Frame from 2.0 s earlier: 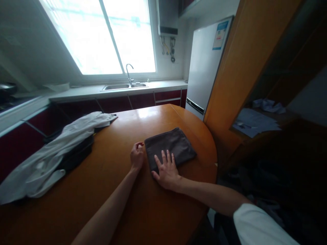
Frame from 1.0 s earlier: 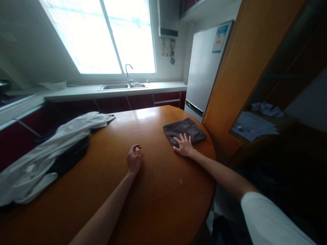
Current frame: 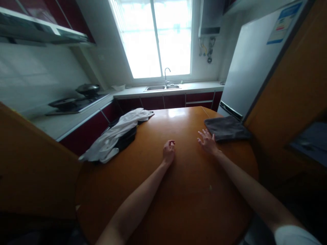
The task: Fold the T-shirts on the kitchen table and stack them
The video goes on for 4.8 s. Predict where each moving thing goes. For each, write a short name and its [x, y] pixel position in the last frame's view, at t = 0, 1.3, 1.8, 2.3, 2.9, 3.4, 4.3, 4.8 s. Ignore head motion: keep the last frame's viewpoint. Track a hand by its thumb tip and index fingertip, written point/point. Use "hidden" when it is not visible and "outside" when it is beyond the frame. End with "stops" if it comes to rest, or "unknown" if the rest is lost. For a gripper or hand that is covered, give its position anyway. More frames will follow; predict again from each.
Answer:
white T-shirt: [117, 133] [117, 133] [118, 132] [158, 156] [172, 169] [176, 194] [177, 198] [176, 189]
left hand: [172, 143]/[175, 142] [124, 142]/[125, 138] [103, 140]/[107, 138] [201, 176]/[203, 176] [150, 164]/[148, 157] [158, 145]/[159, 141] [137, 159]/[141, 154] [142, 136]/[138, 137]
right hand: [199, 138]/[199, 132] [186, 147]/[187, 142] [185, 147]/[186, 142] [196, 139]/[193, 137] [188, 152]/[187, 150] [193, 143]/[191, 139] [200, 152]/[198, 149] [201, 130]/[203, 129]

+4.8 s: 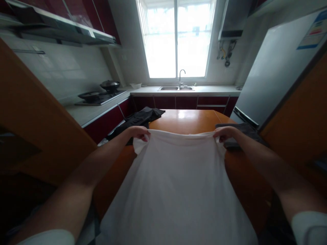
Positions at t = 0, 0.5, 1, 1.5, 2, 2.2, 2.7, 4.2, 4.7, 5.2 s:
white T-shirt: [180, 187] [183, 86] [178, 131] [179, 142] [180, 142] [180, 142] [183, 162] [180, 168] [181, 161] [182, 161]
left hand: [153, 131]/[150, 132] [143, 79]/[138, 69] [146, 142]/[150, 136] [135, 161]/[143, 156] [161, 158]/[164, 152] [162, 161]/[165, 153] [159, 190]/[165, 177] [160, 141]/[161, 137] [161, 125]/[161, 123] [164, 123]/[161, 120]
right hand: [211, 134]/[214, 132] [230, 74]/[226, 66] [214, 145]/[209, 138] [226, 157]/[225, 149] [248, 159]/[253, 153] [225, 160]/[221, 153] [223, 190]/[220, 178] [204, 138]/[202, 137] [202, 124]/[203, 121] [201, 123]/[204, 120]

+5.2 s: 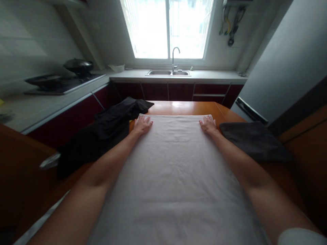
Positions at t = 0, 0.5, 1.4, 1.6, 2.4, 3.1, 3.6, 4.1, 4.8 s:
white T-shirt: [176, 177] [179, 183] [179, 183] [179, 183] [179, 183] [185, 179] [183, 187] [187, 224] [186, 204]
left hand: [152, 122]/[149, 117] [160, 137]/[159, 127] outside outside outside outside outside [110, 237]/[108, 239] [120, 205]/[130, 188]
right hand: [201, 121]/[205, 117] [195, 134]/[194, 128] outside/[205, 240] outside/[206, 242] outside/[206, 239] outside/[207, 242] outside/[207, 243] outside/[206, 243] outside

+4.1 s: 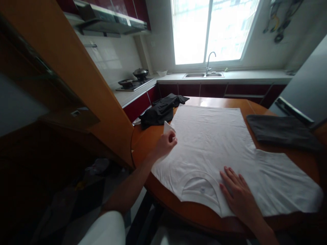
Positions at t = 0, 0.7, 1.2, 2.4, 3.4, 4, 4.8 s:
left hand: [176, 139]/[174, 140] [172, 142]/[176, 137] [175, 150]/[177, 141] [170, 151]/[173, 144] [175, 146]/[176, 138] [179, 142]/[179, 134] [187, 142]/[188, 135]
right hand: [222, 185]/[219, 173] [216, 179]/[212, 168] [187, 165]/[181, 155] [186, 165]/[184, 167] [186, 167]/[180, 157] [185, 167]/[181, 156] [243, 150]/[240, 143]

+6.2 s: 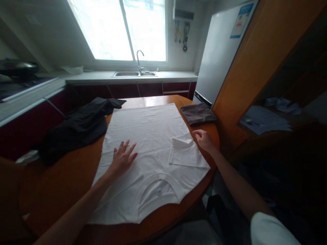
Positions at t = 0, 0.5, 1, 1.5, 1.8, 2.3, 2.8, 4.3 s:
left hand: [135, 153]/[136, 145] [172, 165]/[175, 165] [172, 161]/[175, 161] [166, 145]/[171, 139] [137, 146]/[140, 140] [127, 160]/[126, 150] [131, 156]/[130, 147] [106, 226]/[112, 219]
right hand: [196, 134]/[192, 132] [183, 135]/[182, 136] [186, 128]/[184, 128] [182, 140]/[183, 132] [182, 142]/[183, 134] [176, 150]/[176, 140] [172, 149]/[171, 139] [199, 184]/[196, 181]

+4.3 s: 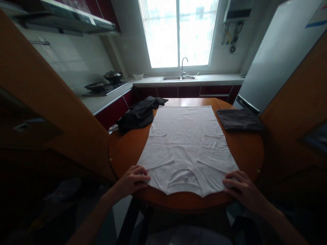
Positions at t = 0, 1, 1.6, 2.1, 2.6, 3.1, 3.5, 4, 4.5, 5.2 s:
white T-shirt: [184, 141] [184, 141] [185, 145] [185, 133] stops
left hand: [146, 183]/[150, 181] [136, 175]/[142, 175] [135, 166]/[136, 169] [152, 134]/[151, 134] [153, 129]/[152, 129] [154, 128]/[154, 128] [172, 127]/[173, 127] [174, 127]/[175, 125] [182, 134]/[181, 128] [180, 133]/[180, 128]
right hand: [226, 188]/[223, 184] [237, 181]/[230, 178] [243, 165]/[240, 169] [217, 132]/[218, 134] [216, 128]/[217, 129] [217, 129]/[216, 130] [196, 126]/[197, 127] [196, 125]/[196, 125] [186, 134]/[189, 127] [205, 135]/[207, 130]

